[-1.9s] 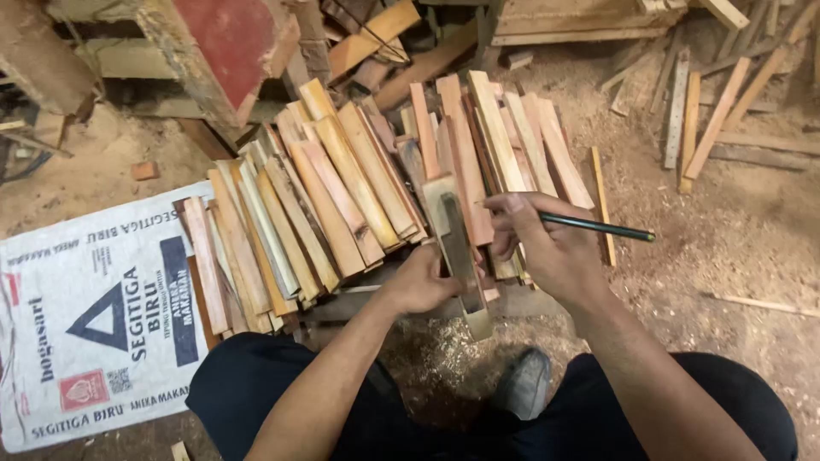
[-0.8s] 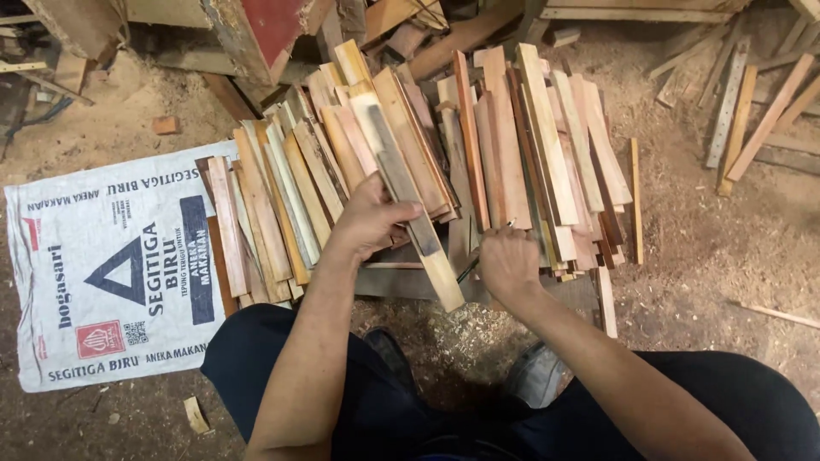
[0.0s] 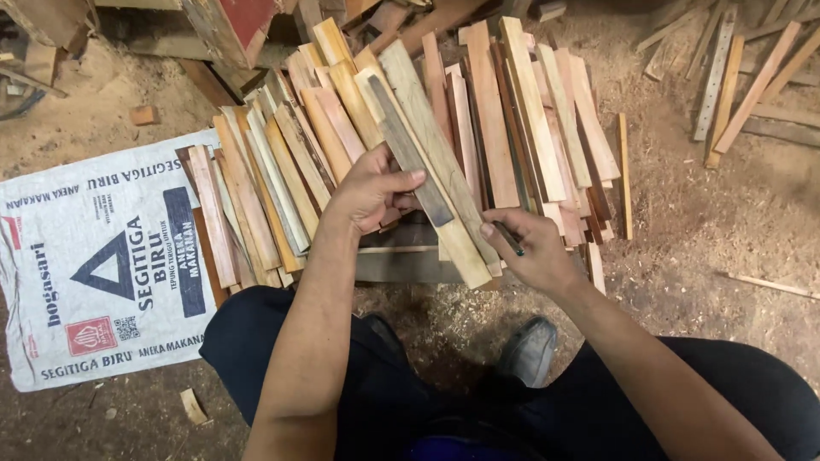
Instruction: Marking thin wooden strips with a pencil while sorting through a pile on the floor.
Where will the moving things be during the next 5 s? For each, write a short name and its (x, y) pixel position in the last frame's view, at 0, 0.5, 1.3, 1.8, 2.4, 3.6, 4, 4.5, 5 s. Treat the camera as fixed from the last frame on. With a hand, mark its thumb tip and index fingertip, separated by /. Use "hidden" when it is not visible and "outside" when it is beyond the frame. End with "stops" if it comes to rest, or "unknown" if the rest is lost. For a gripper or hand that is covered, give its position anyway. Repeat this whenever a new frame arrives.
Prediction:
green pencil: (507, 237) (510, 232) (495, 216) (525, 196) (477, 220) (488, 232) (557, 204) (505, 233) (499, 250)
thin dark gray strip: (409, 151) (415, 158) (442, 170) (506, 125) (503, 144) (498, 136) stops
pale yellow wooden strip: (422, 179) (426, 187) (449, 197) (429, 184) (382, 157) (408, 180) (427, 178) (413, 151) (416, 147)
stained wooden template with end block: (439, 156) (443, 155) (471, 133) (439, 149) (439, 149) (397, 154) (533, 61) (427, 139) (411, 177)
left hand: (422, 176)/(417, 150) (428, 187)/(426, 159) (450, 194)/(440, 172) (426, 178)/(416, 159) (376, 159)/(364, 139) (443, 216)/(448, 155) (440, 180)/(428, 164) (447, 193)/(441, 156) (435, 195)/(434, 147)
right hand: (487, 231)/(481, 219) (488, 227)/(479, 219) (478, 203)/(493, 184) (513, 181)/(526, 165) (459, 206)/(472, 184) (467, 218)/(478, 188) (529, 162)/(520, 171) (477, 217)/(487, 191) (473, 242)/(483, 203)

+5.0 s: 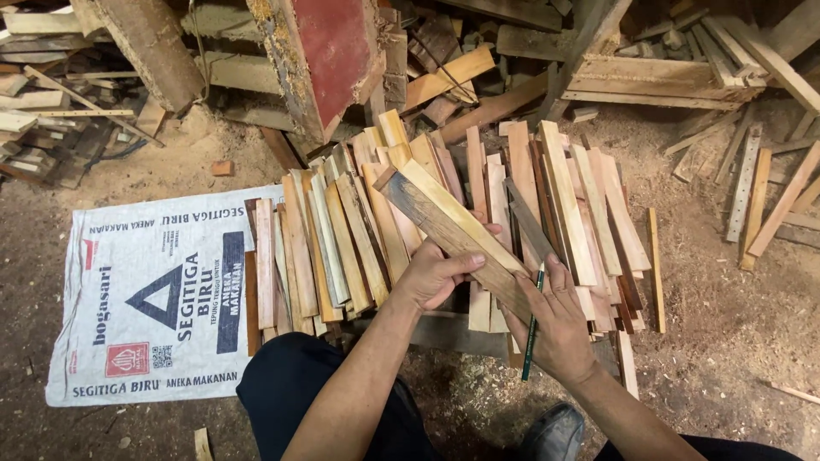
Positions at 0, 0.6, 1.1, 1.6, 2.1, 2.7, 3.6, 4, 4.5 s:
green pencil: (533, 321) (574, 301) (620, 294) (622, 300) (629, 293) (624, 298) (591, 293) (605, 284) (595, 305)
pale yellow wooden strip: (463, 218) (448, 205) (461, 217) (524, 287) (523, 283) (409, 199) (438, 206) (478, 179) (453, 241)
stained wooden template with end block: (455, 243) (449, 229) (458, 228) (528, 300) (525, 298) (417, 218) (441, 224) (405, 216) (404, 218)
left hand: (477, 262)/(479, 219) (487, 265)/(483, 237) (489, 280)/(486, 254) (546, 360)/(555, 341) (550, 360)/(555, 345) (464, 261)/(460, 234) (482, 263)/(479, 234) (440, 225)/(435, 204) (445, 222)/(429, 204)
right hand: (507, 310)/(520, 274) (532, 270)/(528, 258) (588, 234)/(575, 213) (583, 233)/(540, 232) (581, 226)/(540, 229) (567, 258)/(543, 271) (545, 264)/(554, 237) (557, 260)/(553, 245) (554, 266)/(544, 246)

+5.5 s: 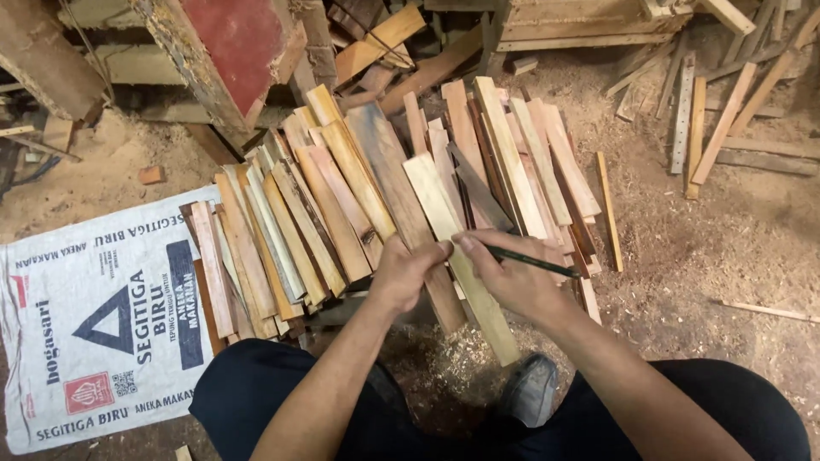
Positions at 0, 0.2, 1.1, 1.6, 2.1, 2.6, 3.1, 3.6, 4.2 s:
green pencil: (519, 257) (513, 265) (306, 252) (357, 283) (530, 241) (518, 260) (492, 262) (502, 248) (525, 231)
pale yellow wooden strip: (460, 259) (449, 250) (314, 223) (274, 241) stops
stained wooden template with end block: (405, 215) (383, 210) (224, 243) (288, 208) (502, 165) (458, 176) (430, 191) (453, 177) (484, 125)
cream wooden strip: (510, 156) (510, 156) (510, 156) (510, 156) (519, 157) (417, 173) (423, 205) (421, 191) (407, 225)
left hand: (444, 252)/(439, 249) (424, 241)/(418, 231) (227, 239)/(229, 241) (293, 223)/(300, 211) (452, 243)/(448, 225) (441, 210)/(429, 198) (435, 231)/(433, 222) (446, 253)/(440, 237) (400, 218)/(381, 194)
right hand: (471, 237)/(464, 236) (457, 254)/(449, 250) (276, 243)/(283, 237) (317, 281)/(336, 253) (508, 229)/(533, 211) (473, 261)/(484, 247) (458, 260)/(460, 231) (470, 239)/(478, 217) (500, 215)/(513, 185)

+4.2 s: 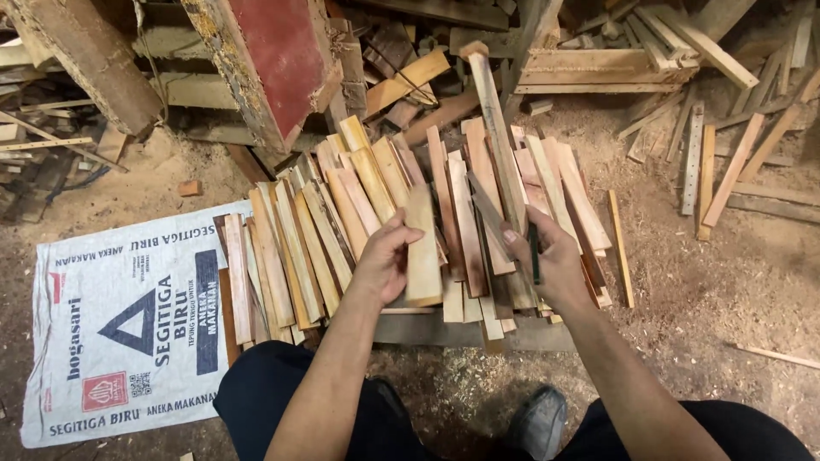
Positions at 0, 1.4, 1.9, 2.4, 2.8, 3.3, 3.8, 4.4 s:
green pencil: (534, 254) (483, 304) (483, 311) (543, 300) (559, 305) (564, 311) (555, 299) (582, 294)
stained wooden template with end block: (501, 154) (397, 231) (404, 239) (436, 260) (467, 280) (467, 291) (406, 239) (353, 228)
cream wooden strip: (422, 243) (407, 226) (414, 229) (456, 254) (478, 268) (476, 277) (405, 221) (355, 212)
left hand: (417, 234)/(400, 212) (446, 267)/(448, 237) (440, 266)/(443, 236) (489, 312)/(488, 281) (509, 327)/(508, 305) (505, 343)/(506, 325) (452, 262)/(452, 229) (369, 230)/(362, 201)
right hand: (512, 237)/(525, 210) (460, 289)/(466, 250) (460, 294)/(471, 262) (528, 255)/(475, 251) (519, 253)/(481, 257) (514, 256)/(476, 258) (507, 263)/(486, 274) (526, 256)/(505, 276)

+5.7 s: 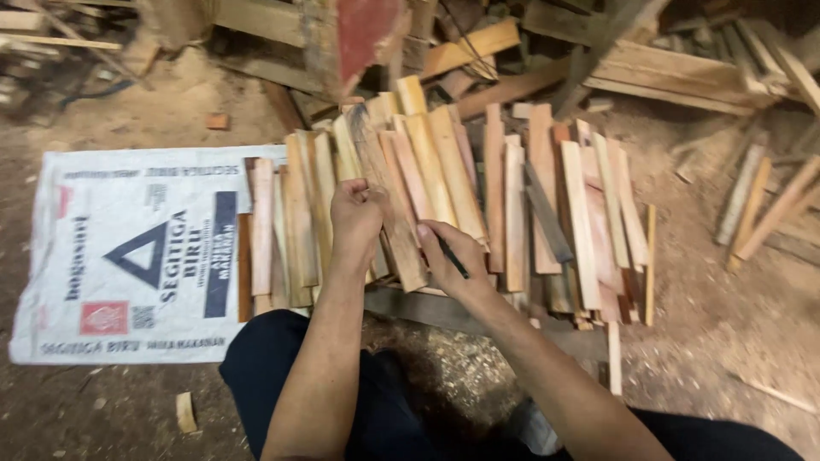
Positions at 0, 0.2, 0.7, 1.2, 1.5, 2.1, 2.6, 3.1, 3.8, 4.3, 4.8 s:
green pencil: (451, 256) (514, 274) (578, 274) (612, 298) (613, 282) (597, 268) (613, 243) (564, 257) (607, 243) (559, 247) (538, 252)
thin dark gray strip: (546, 213) (546, 213) (546, 213) (546, 213) (546, 213) (546, 213) (546, 213) (546, 213) (546, 213) (576, 193) (574, 209)
stained wooden template with end block: (386, 196) (459, 207) (532, 235) (517, 209) (513, 219) (474, 199) (461, 196) (442, 188) (464, 198) stops
brown strip with pale face: (580, 224) (580, 224) (598, 201) (578, 207) (564, 204) (571, 202) (602, 186) (582, 194) (646, 173) (638, 187) (635, 201)
wide salmon-pink wooden strip: (543, 187) (543, 187) (543, 187) (543, 187) (543, 187) (543, 187) (543, 187) (543, 187) (543, 187) (543, 187) (562, 168)
left hand: (384, 192)/(375, 183) (456, 210)/(443, 198) (527, 236)/(525, 203) (514, 217)/(493, 188) (515, 219)/(494, 188) (474, 212)/(459, 183) (462, 207)/(444, 179) (446, 197)/(421, 169) (465, 209)/(446, 180) stops
right hand: (419, 232)/(414, 228) (479, 247)/(483, 234) (583, 283)/(608, 263) (577, 293)/(570, 282) (568, 278)/(566, 275) (568, 263)/(571, 254) (586, 240)/(585, 233) (541, 253)/(545, 243) (607, 237)/(602, 230) (555, 248)/(574, 218) (545, 258)/(562, 236)

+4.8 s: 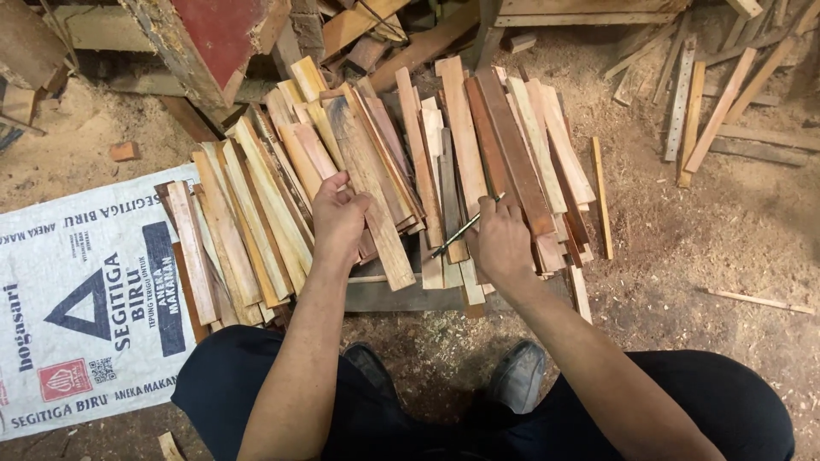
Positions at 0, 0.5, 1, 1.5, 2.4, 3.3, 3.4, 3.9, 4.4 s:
green pencil: (464, 228) (439, 245) (404, 257) (490, 257) (519, 230) (469, 263) (467, 260) (450, 271) (449, 273)
stained wooden template with end block: (368, 191) (398, 198) (391, 236) (401, 184) (471, 168) (443, 150) (445, 162) (377, 191) (370, 199)
wide salmon-pink wooden strip: (464, 138) (408, 166) (362, 164) (374, 171) (372, 157) (407, 213) (386, 192) (368, 195) (363, 205)
left hand: (366, 201)/(346, 175) (391, 194)/(401, 173) (385, 196)/(379, 178) (402, 201)/(391, 179) (411, 205)/(401, 192) (421, 240)/(423, 208) (417, 233)/(416, 200) (436, 238)/(429, 198) (429, 238)/(421, 198)
right hand: (473, 232)/(483, 207) (457, 254)/(458, 212) (439, 259)/(447, 228) (445, 233)/(434, 246) (484, 208)/(475, 210) (449, 240)/(476, 201) (446, 244)/(472, 207) (435, 255)/(442, 225) (436, 255)/(441, 231)

